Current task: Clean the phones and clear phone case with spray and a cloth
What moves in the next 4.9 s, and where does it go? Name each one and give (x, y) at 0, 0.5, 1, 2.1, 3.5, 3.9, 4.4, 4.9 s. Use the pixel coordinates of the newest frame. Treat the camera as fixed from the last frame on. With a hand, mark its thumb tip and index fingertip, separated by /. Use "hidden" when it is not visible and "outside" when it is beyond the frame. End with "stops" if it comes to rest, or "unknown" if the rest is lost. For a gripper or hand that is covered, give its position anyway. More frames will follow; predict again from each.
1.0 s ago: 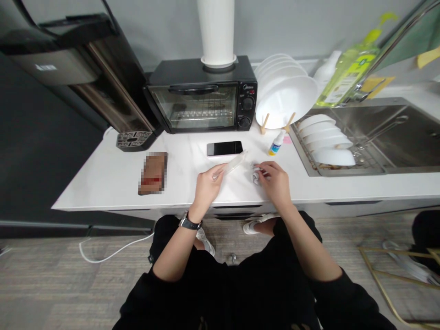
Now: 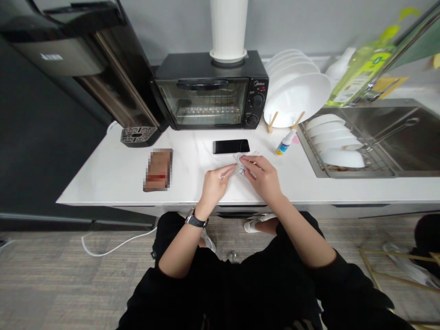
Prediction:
light gray cleaning cloth: (239, 163) (235, 165) (223, 171) (220, 172) (220, 171) (244, 156) (236, 163) (227, 168)
left hand: (231, 172)/(237, 169) (230, 171)/(235, 171) (225, 174)/(231, 179) (228, 173)/(235, 172) (225, 174)/(233, 176) (231, 172)/(238, 167) (230, 171)/(236, 170) (227, 173)/(232, 178)
right hand: (246, 167)/(236, 160) (241, 169)/(231, 160) (231, 178)/(218, 170) (227, 180)/(216, 170) (227, 180)/(216, 170) (250, 163)/(240, 154) (241, 169)/(231, 159) (235, 175)/(224, 166)

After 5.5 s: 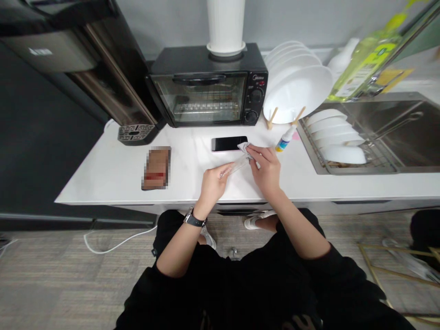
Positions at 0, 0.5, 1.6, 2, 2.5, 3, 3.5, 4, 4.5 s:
light gray cleaning cloth: (245, 150) (218, 169) (217, 169) (232, 159) (242, 153) (222, 169) (249, 148) (220, 169) (249, 148)
left hand: (231, 169)/(237, 164) (224, 171)/(235, 170) (226, 171)/(234, 172) (229, 170)/(235, 169) (230, 170)/(236, 165) (223, 172)/(228, 179) (231, 170)/(237, 164) (225, 171)/(233, 172) (231, 170)/(237, 164)
right hand: (252, 157)/(242, 148) (226, 179)/(215, 169) (225, 179)/(214, 168) (244, 165)/(231, 156) (250, 162)/(238, 151) (230, 176)/(217, 167) (259, 155)/(247, 145) (224, 179)/(213, 168) (257, 156)/(245, 146)

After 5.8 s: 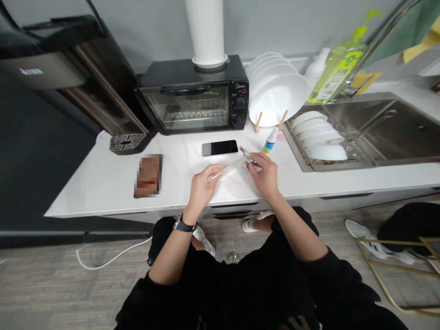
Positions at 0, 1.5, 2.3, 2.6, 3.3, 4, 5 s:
clear phone case: (229, 170) (229, 157) stops
light gray cleaning cloth: (246, 158) (221, 161) (232, 154) (224, 159) (236, 151) (232, 154) (222, 159)
left hand: (220, 172)/(221, 167) (224, 161)/(236, 155) (224, 157)/(229, 160) (220, 159)/(222, 167) (226, 158)/(233, 155) (224, 158)/(228, 162) (222, 159)/(223, 167)
right hand: (250, 161)/(243, 154) (227, 169)/(215, 159) (238, 162)/(231, 149) (231, 168)/(222, 155) (245, 159)/(237, 146) (240, 162)/(230, 150) (232, 167)/(221, 157)

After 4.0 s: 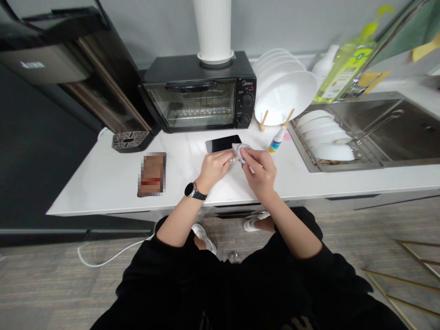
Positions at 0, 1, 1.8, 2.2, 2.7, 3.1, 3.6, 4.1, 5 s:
light gray cleaning cloth: (239, 153) (229, 159) (229, 160) (240, 153) (242, 152) (229, 159) (251, 151) (229, 160) (237, 153)
left hand: (230, 157)/(234, 161) (228, 159)/(228, 166) (226, 160)/(226, 168) (232, 158)/(235, 162) (232, 157)/(236, 159) (227, 159)/(226, 168) (232, 159)/(246, 153) (231, 160)/(233, 165) (231, 158)/(236, 159)
right hand: (247, 162)/(238, 150) (239, 167)/(229, 156) (236, 170)/(228, 157) (249, 162)/(240, 149) (248, 161)/(239, 147) (239, 167)/(228, 156) (258, 157)/(250, 144) (239, 168)/(228, 158) (246, 161)/(237, 148)

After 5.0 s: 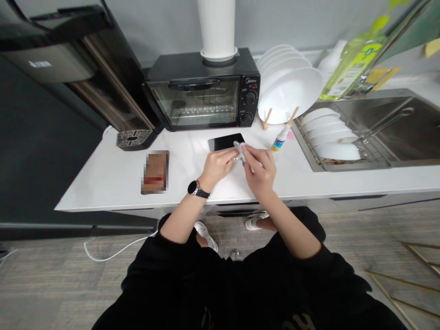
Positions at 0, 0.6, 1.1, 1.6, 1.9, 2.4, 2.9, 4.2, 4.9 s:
clear phone case: (234, 155) (235, 156) (234, 154) (237, 153) (238, 155) (238, 155) (239, 155) (236, 167) (238, 164)
light gray cleaning cloth: (240, 151) (240, 152) (236, 154) (232, 156) (251, 149) (227, 157) (253, 155) (252, 154) (230, 170)
left hand: (234, 156)/(239, 158) (235, 156)/(240, 158) (234, 156)/(237, 161) (233, 157)/(237, 161) (235, 157)/(247, 152) (233, 158)/(241, 157) (237, 160)/(237, 149) (229, 174)/(233, 172) (226, 174)/(229, 177)
right hand: (249, 160)/(240, 147) (249, 161)/(238, 149) (245, 161)/(237, 149) (241, 164)/(231, 154) (261, 155)/(251, 143) (234, 169)/(223, 160) (259, 158)/(253, 150) (259, 159)/(249, 148) (236, 175)/(223, 164)

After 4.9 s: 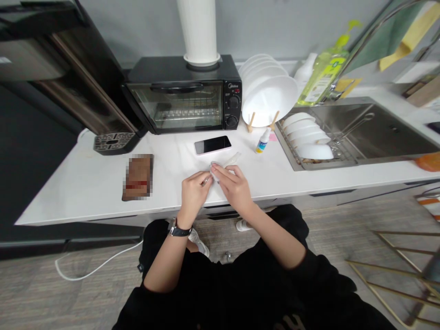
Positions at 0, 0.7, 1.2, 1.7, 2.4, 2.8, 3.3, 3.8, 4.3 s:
light gray cleaning cloth: (215, 172) (205, 181) (231, 160) (211, 177) (231, 159) (205, 181) (230, 159) (208, 178) (224, 162)
right hand: (222, 177)/(208, 167) (212, 184)/(200, 172) (236, 164)/(223, 153) (217, 178)/(204, 167) (239, 162)/(227, 151) (211, 185)/(197, 173) (235, 164)/(221, 153) (216, 180)/(203, 167) (231, 167)/(217, 157)

